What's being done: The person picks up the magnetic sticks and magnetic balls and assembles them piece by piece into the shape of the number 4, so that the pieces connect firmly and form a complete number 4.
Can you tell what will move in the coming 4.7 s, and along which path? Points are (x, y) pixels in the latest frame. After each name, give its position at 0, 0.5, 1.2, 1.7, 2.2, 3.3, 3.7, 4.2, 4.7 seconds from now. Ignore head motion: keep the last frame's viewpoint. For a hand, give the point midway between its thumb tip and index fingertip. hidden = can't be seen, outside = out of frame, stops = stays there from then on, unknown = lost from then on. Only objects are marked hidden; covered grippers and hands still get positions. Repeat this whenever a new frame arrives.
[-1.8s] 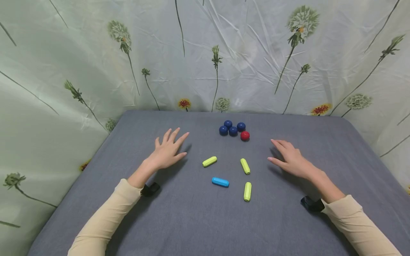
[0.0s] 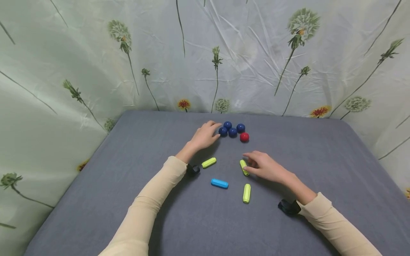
dark blue magnetic ball: (223, 132) (224, 131) (222, 137) (220, 145) (218, 148) (217, 150) stops
yellow-green magnetic stick: (244, 167) (244, 167) (245, 165) (244, 162) (235, 154) (227, 151) stops
left hand: (219, 130) (226, 130) (225, 137) (222, 146) (221, 150) stops
right hand: (242, 163) (240, 167) (241, 166) (241, 162) (232, 154) (223, 151) (222, 152) (224, 152) (235, 139)

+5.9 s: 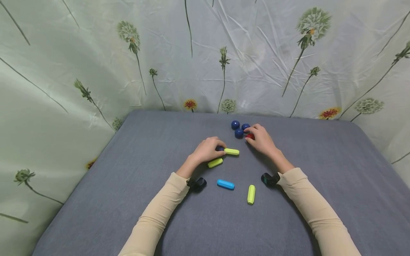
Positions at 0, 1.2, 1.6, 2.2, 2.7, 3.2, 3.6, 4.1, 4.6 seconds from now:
red magnetic ball: (250, 136) (253, 141) (253, 142) (247, 148) (245, 149) (244, 150) (242, 151) (237, 152) (232, 154)
right hand: (244, 135) (248, 141) (248, 143) (242, 149) (241, 150) (239, 152) (238, 153) (235, 153) (232, 155)

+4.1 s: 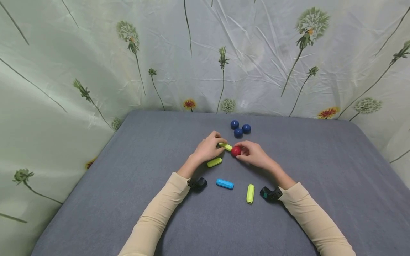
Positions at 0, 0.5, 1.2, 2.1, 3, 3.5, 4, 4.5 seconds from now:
yellow-green magnetic stick: (226, 146) (224, 147) (219, 145) (219, 145) (219, 145) (219, 145) (217, 145) (215, 143)
red magnetic ball: (236, 151) (231, 153) (225, 154) hidden (225, 152) (225, 152) (223, 152) (221, 152)
yellow-green magnetic stick: (215, 162) (215, 162) (215, 162) (215, 162) (209, 162) (210, 164) (219, 169) (226, 165)
right hand: (234, 153) (232, 154) (230, 155) (218, 170) (211, 170) (210, 170) (214, 174) (220, 169)

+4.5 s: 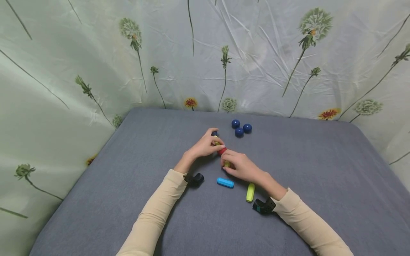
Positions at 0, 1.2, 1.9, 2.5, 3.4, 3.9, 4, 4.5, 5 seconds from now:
yellow-green magnetic stick: (227, 164) (234, 157) (237, 155) (234, 153) (230, 155) stops
left hand: (222, 147) (224, 153) stops
right hand: (221, 168) (230, 158) (234, 156) (231, 154) (228, 155) (238, 137) (238, 135) stops

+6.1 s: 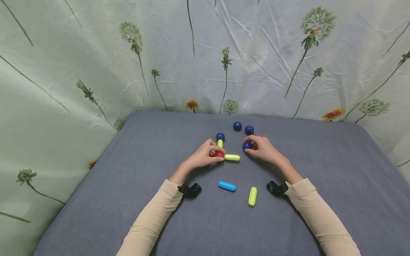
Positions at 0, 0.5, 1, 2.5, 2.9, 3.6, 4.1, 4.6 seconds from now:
dark blue magnetic ball: (247, 146) (248, 153) (246, 157) stops
right hand: (244, 147) (243, 154) (242, 158) (244, 158) (244, 161) (229, 177) (223, 191) (220, 190)

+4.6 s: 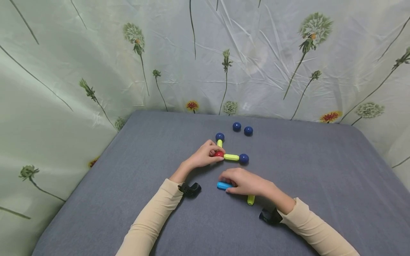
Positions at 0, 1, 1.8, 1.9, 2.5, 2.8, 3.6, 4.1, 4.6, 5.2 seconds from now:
light blue magnetic stick: (225, 186) (231, 171) (246, 145) (247, 145) (247, 147) (246, 147) stops
right hand: (220, 189) (226, 172) (243, 143) (245, 142) (245, 144) (243, 144) stops

